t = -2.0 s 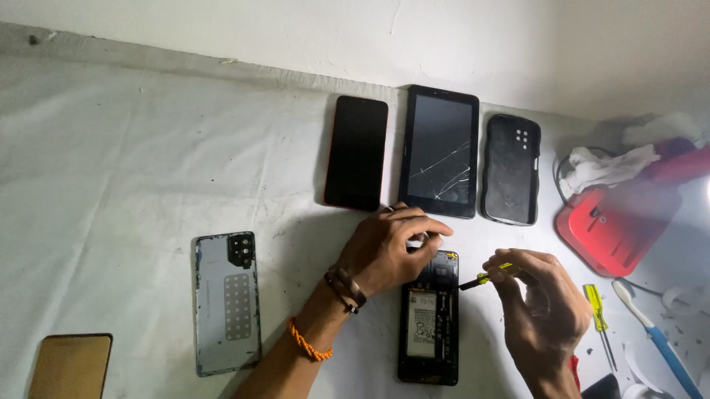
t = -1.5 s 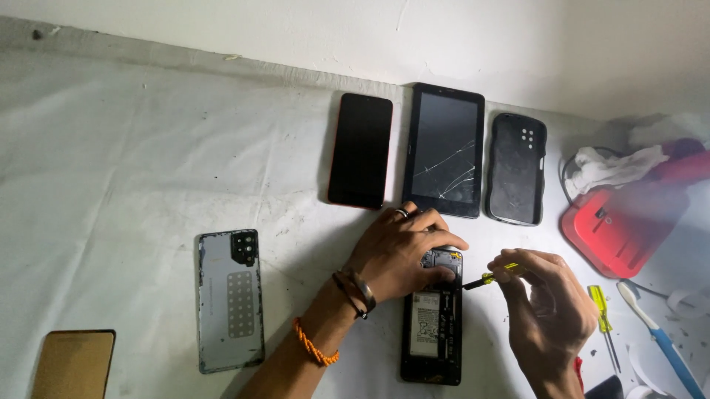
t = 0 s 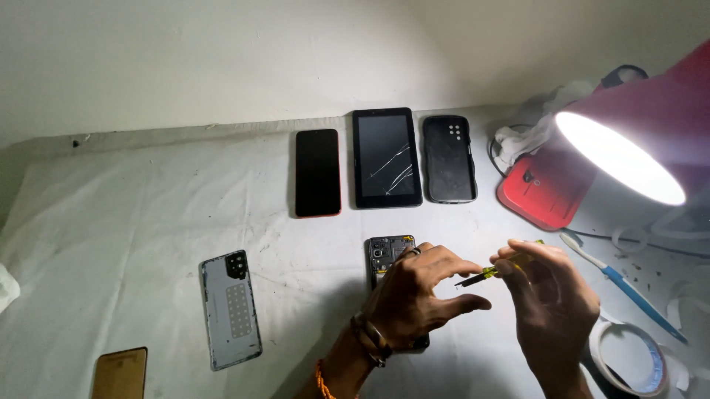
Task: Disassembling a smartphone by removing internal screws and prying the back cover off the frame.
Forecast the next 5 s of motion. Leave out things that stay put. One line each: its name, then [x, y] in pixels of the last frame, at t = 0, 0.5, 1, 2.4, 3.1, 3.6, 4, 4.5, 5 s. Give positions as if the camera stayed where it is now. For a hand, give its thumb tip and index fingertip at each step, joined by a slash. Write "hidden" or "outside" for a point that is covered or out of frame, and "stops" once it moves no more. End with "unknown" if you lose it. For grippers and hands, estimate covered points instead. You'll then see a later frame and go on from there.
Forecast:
yellow-handled screwdriver: [491, 272] [513, 265] [474, 271] stops
small dark magnet bar: [473, 279] [406, 279] [392, 286] [422, 331] [410, 341] [407, 342] [405, 341] [394, 344] [394, 343]
left hand: [488, 308]/[481, 273] [414, 283]/[415, 271] [396, 294]/[395, 277] [366, 276]/[375, 269] stops
right hand: [498, 265]/[512, 246] [498, 245]/[509, 220] [437, 284]/[434, 267] [433, 338]/[432, 326] [420, 347]/[420, 338] [419, 345]/[420, 339] [416, 346]/[416, 338] [404, 348]/[404, 339] [403, 346]/[406, 337]

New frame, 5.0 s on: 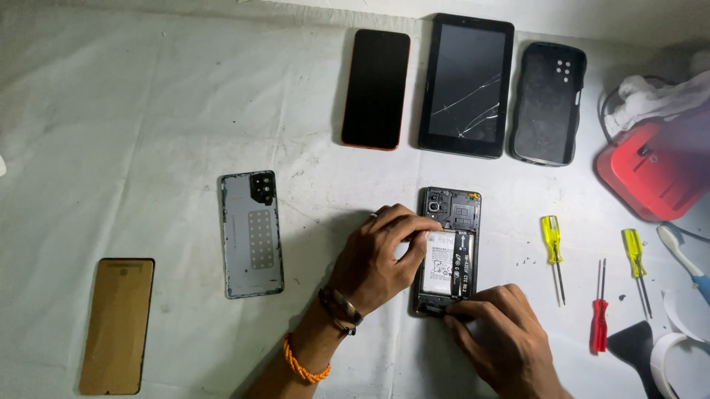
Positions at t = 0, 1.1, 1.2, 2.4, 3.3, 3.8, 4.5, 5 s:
small dark magnet bar: [438, 313] [453, 309] [462, 307] [617, 279] [471, 319] [482, 314] [487, 334] [574, 305]
left hand: [420, 234]/[436, 229] [441, 257]/[447, 244] [454, 284]/[454, 266] [513, 243]/[536, 241] [412, 261]/[429, 245] [414, 258]/[431, 244] [474, 336]/[467, 322] [493, 238]/[523, 240]
right hand: [447, 318]/[454, 310] [466, 315]/[469, 309] [475, 315]/[477, 309] [633, 294]/[633, 290] [479, 326]/[484, 317] [492, 321]/[495, 316] [498, 336]/[504, 336] [587, 310]/[592, 310]

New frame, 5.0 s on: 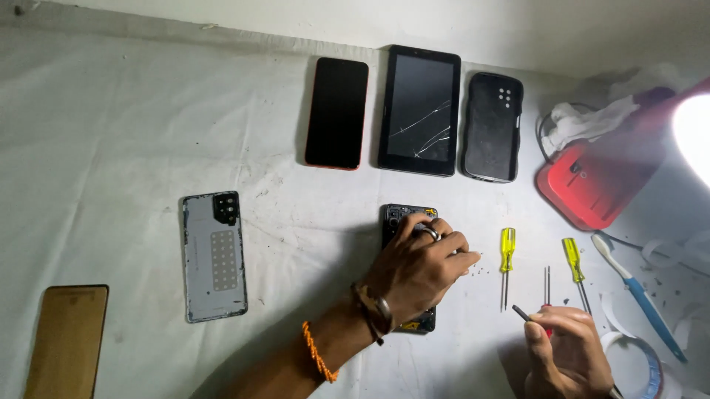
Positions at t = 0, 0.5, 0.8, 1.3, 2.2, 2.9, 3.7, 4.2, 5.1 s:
small dark magnet bar: [522, 315] [408, 330] [406, 328] [408, 328] [413, 328] [408, 326] [407, 325] [419, 326] [514, 304]
left hand: [448, 254]/[475, 255] [374, 265]/[381, 257] [371, 265]/[381, 259] [370, 263]/[381, 257] [370, 263]/[382, 257] [371, 264]/[383, 257] [372, 264]/[384, 257] [414, 332]/[413, 323] [459, 270]/[454, 270]
right hand: [534, 319]/[538, 319] [415, 333]/[419, 328] [417, 330]/[419, 326] [419, 332]/[422, 327] [422, 329]/[426, 325] [418, 329]/[422, 323] [417, 329]/[420, 324] [427, 331]/[431, 324] [523, 310]/[526, 309]

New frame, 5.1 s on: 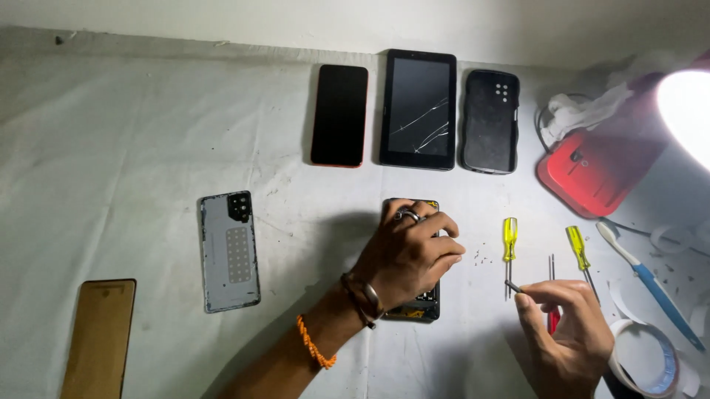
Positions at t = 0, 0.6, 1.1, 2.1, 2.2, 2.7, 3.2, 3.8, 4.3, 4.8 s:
small dark magnet bar: [514, 287] [444, 304] [446, 302] [395, 304] stops
left hand: [459, 257]/[455, 256] [377, 260]/[386, 248] [388, 274]/[392, 247] [389, 275]/[388, 246] stops
right hand: [522, 293]/[526, 291] [453, 312]/[454, 304] [453, 312]/[456, 305] [403, 306]/[404, 299] [403, 302]/[402, 297] [400, 306]/[398, 298] [402, 305]/[399, 295] [397, 305]/[397, 299] [404, 310]/[401, 300] [405, 316]/[400, 296]

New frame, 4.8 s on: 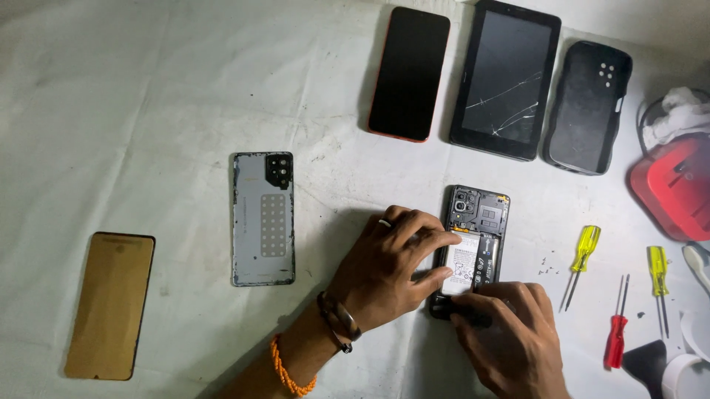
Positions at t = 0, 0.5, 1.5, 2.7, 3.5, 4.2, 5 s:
small dark magnet bar: [445, 301] [447, 304] [444, 297] [467, 214] [463, 217] [460, 225] [459, 224]
left hand: [448, 273]/[454, 242] [447, 272]/[454, 243] [448, 273]/[454, 242] [437, 250]/[445, 224] stops
right hand: [457, 318]/[455, 297] [461, 313]/[460, 302] [455, 305]/[456, 296] [474, 220]/[477, 213] [471, 220]/[473, 214] [471, 225]/[470, 221] [469, 226]/[473, 223]

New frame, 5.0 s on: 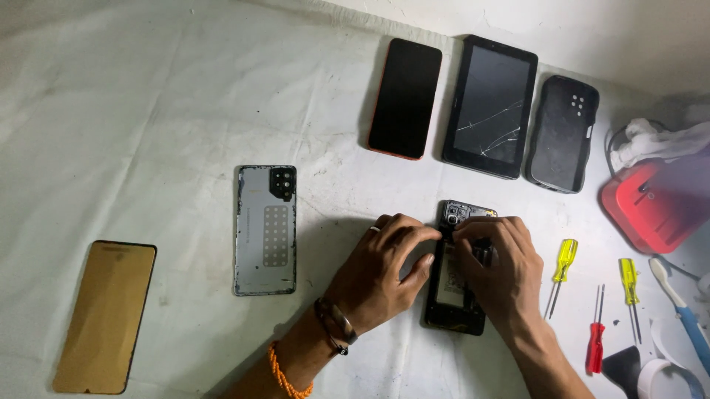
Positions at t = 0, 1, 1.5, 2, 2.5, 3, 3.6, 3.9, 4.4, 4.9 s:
small dark magnet bar: [449, 236] [449, 235] [453, 237] [453, 256] [616, 252] [542, 218] [498, 219] [492, 216] [468, 211] [466, 212]
left hand: [429, 260]/[438, 238] [429, 261]/[437, 237] [427, 257]/[435, 235] [436, 258]/[433, 254] [536, 271]/[534, 272] [481, 153]/[482, 155] [503, 194]/[503, 186] [495, 196]/[490, 195] [466, 147]/[469, 154] [460, 134]/[466, 143]
right hand: [459, 238]/[462, 235] [459, 238]/[460, 236] [464, 240]/[467, 236] [469, 268]/[476, 263] [628, 261]/[646, 271] [554, 234]/[565, 234] [503, 228]/[516, 222] [496, 225]/[508, 219] [481, 223]/[480, 216] [478, 222]/[475, 216]

